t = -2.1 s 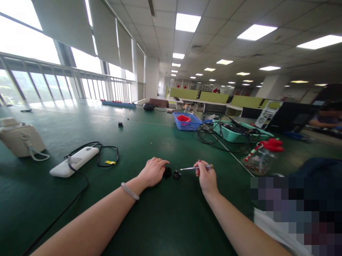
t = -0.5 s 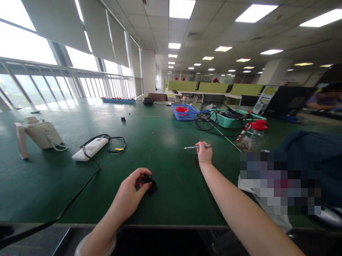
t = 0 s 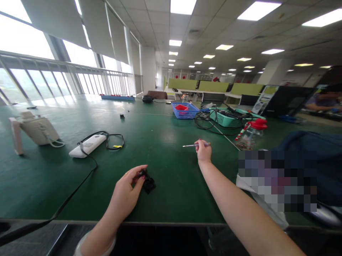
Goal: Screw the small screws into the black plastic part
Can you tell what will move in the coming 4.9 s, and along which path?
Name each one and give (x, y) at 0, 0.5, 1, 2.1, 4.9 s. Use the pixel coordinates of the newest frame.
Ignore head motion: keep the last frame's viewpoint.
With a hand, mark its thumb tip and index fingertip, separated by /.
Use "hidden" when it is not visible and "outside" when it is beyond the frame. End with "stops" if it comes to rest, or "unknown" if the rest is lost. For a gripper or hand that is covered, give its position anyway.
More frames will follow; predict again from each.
left hand: (144, 176)/(146, 166) (143, 177)/(147, 168) (151, 173)/(150, 178) (139, 176)/(149, 167) (150, 212)/(156, 191)

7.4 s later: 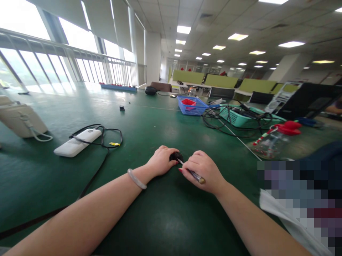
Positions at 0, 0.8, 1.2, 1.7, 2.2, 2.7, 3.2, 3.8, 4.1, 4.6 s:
small silver screwdriver: (192, 172) (200, 146) (197, 151) (197, 154) (188, 160) (199, 150) (190, 151) (221, 147) (213, 148) (202, 150)
small black insert with metal contacts: hidden (192, 160) (192, 160) (192, 160) (192, 160) (192, 160) (192, 160) (192, 160) (192, 160) (185, 164)
left hand: (177, 162)/(179, 152) (176, 162)/(179, 150) (176, 162)/(180, 154) (177, 163)/(181, 154) (177, 165)/(180, 154) (177, 164)/(180, 154) (178, 163)/(180, 149) (165, 150)/(171, 142) (167, 151)/(171, 150) (189, 168)/(189, 155)
right hand: (182, 168)/(185, 172) (198, 146)/(196, 143) (195, 148)/(192, 151) (196, 151)/(195, 152) (186, 160)/(186, 161) (198, 151)/(201, 142) (193, 151)/(192, 142) (224, 141)/(231, 133) (214, 144)/(218, 135) (205, 148)/(209, 140)

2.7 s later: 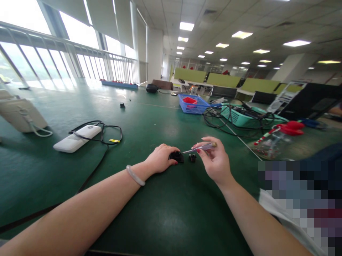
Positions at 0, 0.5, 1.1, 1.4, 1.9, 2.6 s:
small silver screwdriver: (199, 148) (190, 149) (222, 145) (213, 147) (203, 149) (209, 149)
black plastic housing: (177, 157) (176, 156) (174, 156) (174, 156) (178, 161) (160, 209)
small black insert with metal contacts: (192, 158) (192, 158) (192, 158) (192, 158) (184, 162) (167, 229)
left hand: (177, 162)/(180, 152) (178, 161)/(180, 147) (164, 148)/(172, 140) (167, 148)/(171, 148) (188, 166)/(189, 154) (168, 234)/(176, 218)
right hand: (198, 149)/(202, 140) (193, 150)/(192, 140) (225, 140)/(233, 131) (215, 143)/(219, 134) (205, 147)/(210, 138) (211, 144)/(216, 136)

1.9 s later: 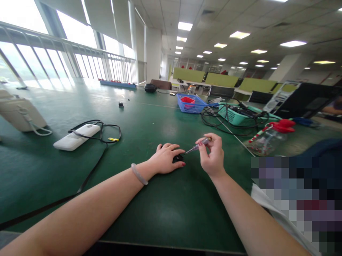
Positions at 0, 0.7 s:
black plastic housing: (175, 158) (157, 203)
small black insert with metal contacts: (181, 159) (163, 218)
left hand: (185, 163)/(185, 151) (164, 225)/(172, 210)

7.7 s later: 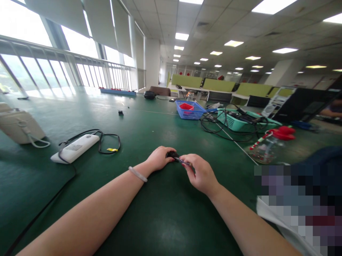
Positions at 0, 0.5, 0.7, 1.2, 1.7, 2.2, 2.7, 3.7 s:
small silver screwdriver: (182, 161) (183, 157) (192, 151) (190, 154) (191, 157) (182, 160) (190, 154) (194, 151)
small black insert with metal contacts: hidden (175, 150) (181, 151) (185, 150) (185, 150) (185, 150) (185, 150) hidden
right hand: (185, 165)/(181, 163) (187, 162)/(183, 159) (195, 154)/(195, 151) (192, 153)/(193, 151) (192, 155)/(193, 153) (185, 161)/(182, 159) (192, 154)/(192, 152) (198, 150)/(200, 149)

